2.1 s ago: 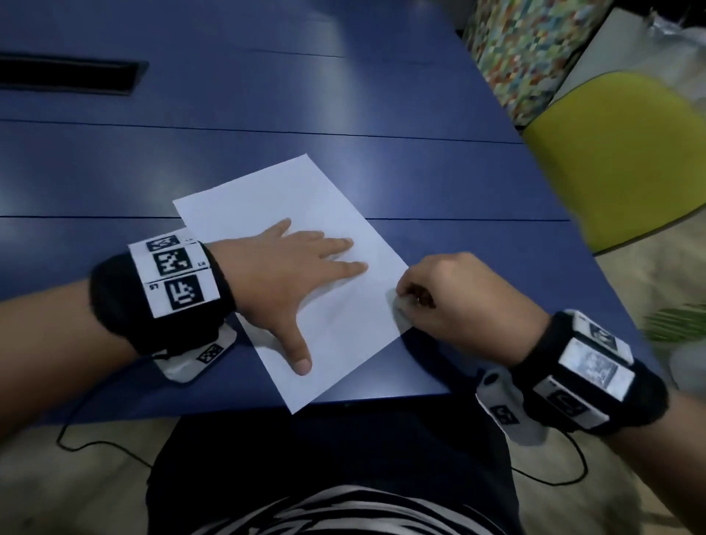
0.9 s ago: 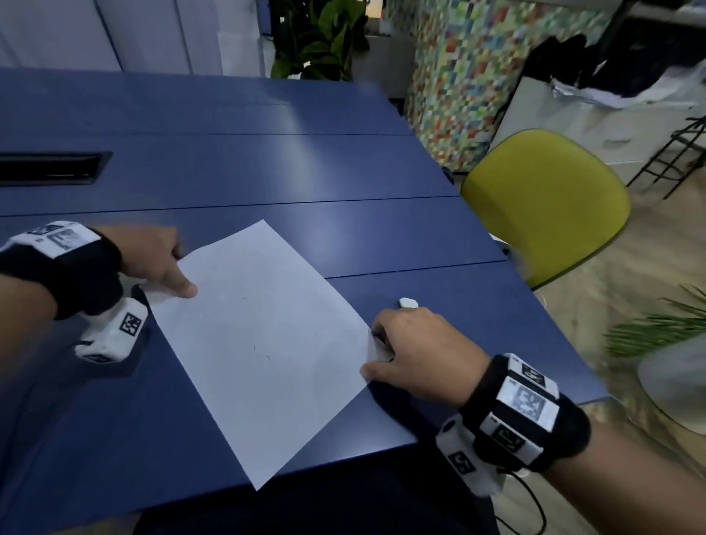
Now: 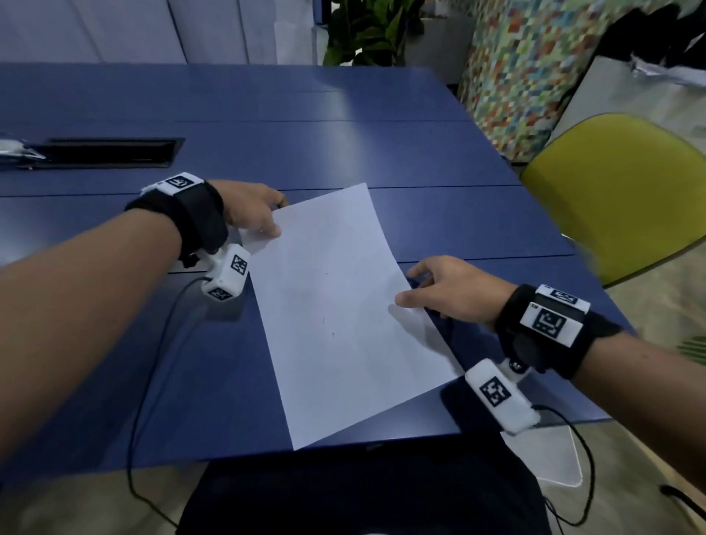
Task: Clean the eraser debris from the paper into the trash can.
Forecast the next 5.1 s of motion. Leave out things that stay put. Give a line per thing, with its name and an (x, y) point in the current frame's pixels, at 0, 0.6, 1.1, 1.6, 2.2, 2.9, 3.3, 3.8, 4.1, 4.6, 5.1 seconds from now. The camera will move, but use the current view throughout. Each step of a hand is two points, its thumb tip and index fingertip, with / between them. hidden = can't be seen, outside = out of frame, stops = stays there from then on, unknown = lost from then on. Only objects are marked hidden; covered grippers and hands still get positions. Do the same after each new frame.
white sheet of paper: (340, 314) (330, 323) (338, 375) (380, 410) (494, 529) outside (516, 460) (491, 446) (490, 442) (514, 437) (491, 447)
left hand: (278, 233)/(287, 224) (240, 269)/(258, 260) (218, 357)/(251, 316) (247, 416)/(277, 368) outside/(424, 508) outside/(505, 523) (458, 467)/(467, 461) (461, 456)/(477, 453) (469, 458)/(487, 454) (498, 465)/(483, 437) (478, 453)/(491, 447)
right hand: (396, 298)/(411, 289) (430, 357)/(438, 320) (469, 441)/(478, 401) (537, 457)/(524, 440) outside outside (611, 477)/(603, 473) (547, 450)/(544, 448) (537, 444)/(534, 442) (511, 451)/(498, 416) (522, 465)/(518, 451)

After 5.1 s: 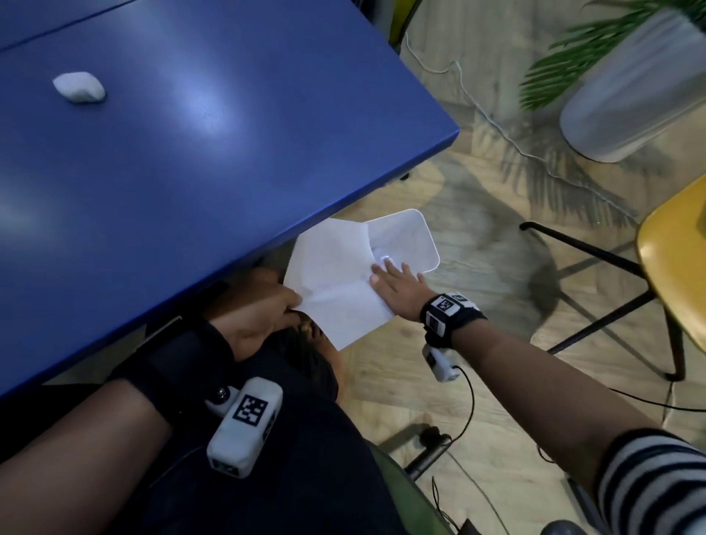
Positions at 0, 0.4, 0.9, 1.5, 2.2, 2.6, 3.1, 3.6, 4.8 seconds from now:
white sheet of paper: (340, 278) (351, 269) (358, 279) (376, 269) (361, 266) (348, 266) (350, 276) (341, 281) (437, 259)
left hand: (298, 301)/(311, 287) (305, 298)/(316, 281) (318, 299)/(322, 288) (330, 276)/(330, 269) (311, 277)/(316, 275) (315, 274)/(321, 267) (313, 272)/(315, 263) (311, 266)/(321, 261) (344, 273)/(321, 241)
right hand: (373, 279)/(375, 265) (305, 297)/(290, 259) (401, 246)/(404, 256) (422, 256)/(421, 252) (414, 251)/(413, 256) (329, 239)/(325, 216) (397, 259)/(408, 258) (370, 277)/(368, 269) (521, 226)/(514, 238)

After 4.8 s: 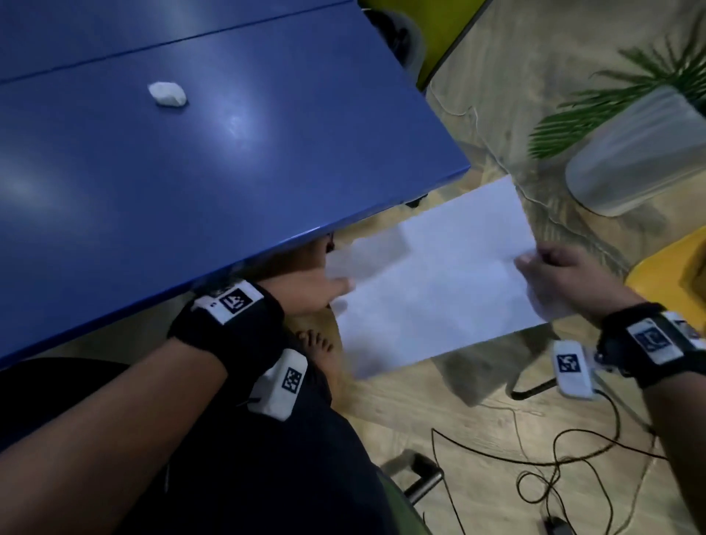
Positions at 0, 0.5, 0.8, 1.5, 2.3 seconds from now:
white sheet of paper: (439, 278) (521, 266) (236, 204) outside outside
left hand: (354, 279)/(336, 248) (423, 274)/(438, 241) (90, 227)/(91, 164) outside outside
right hand: (517, 258)/(510, 268) (662, 154)/(639, 161) (399, 207)/(382, 166) outside outside/(6, 167)

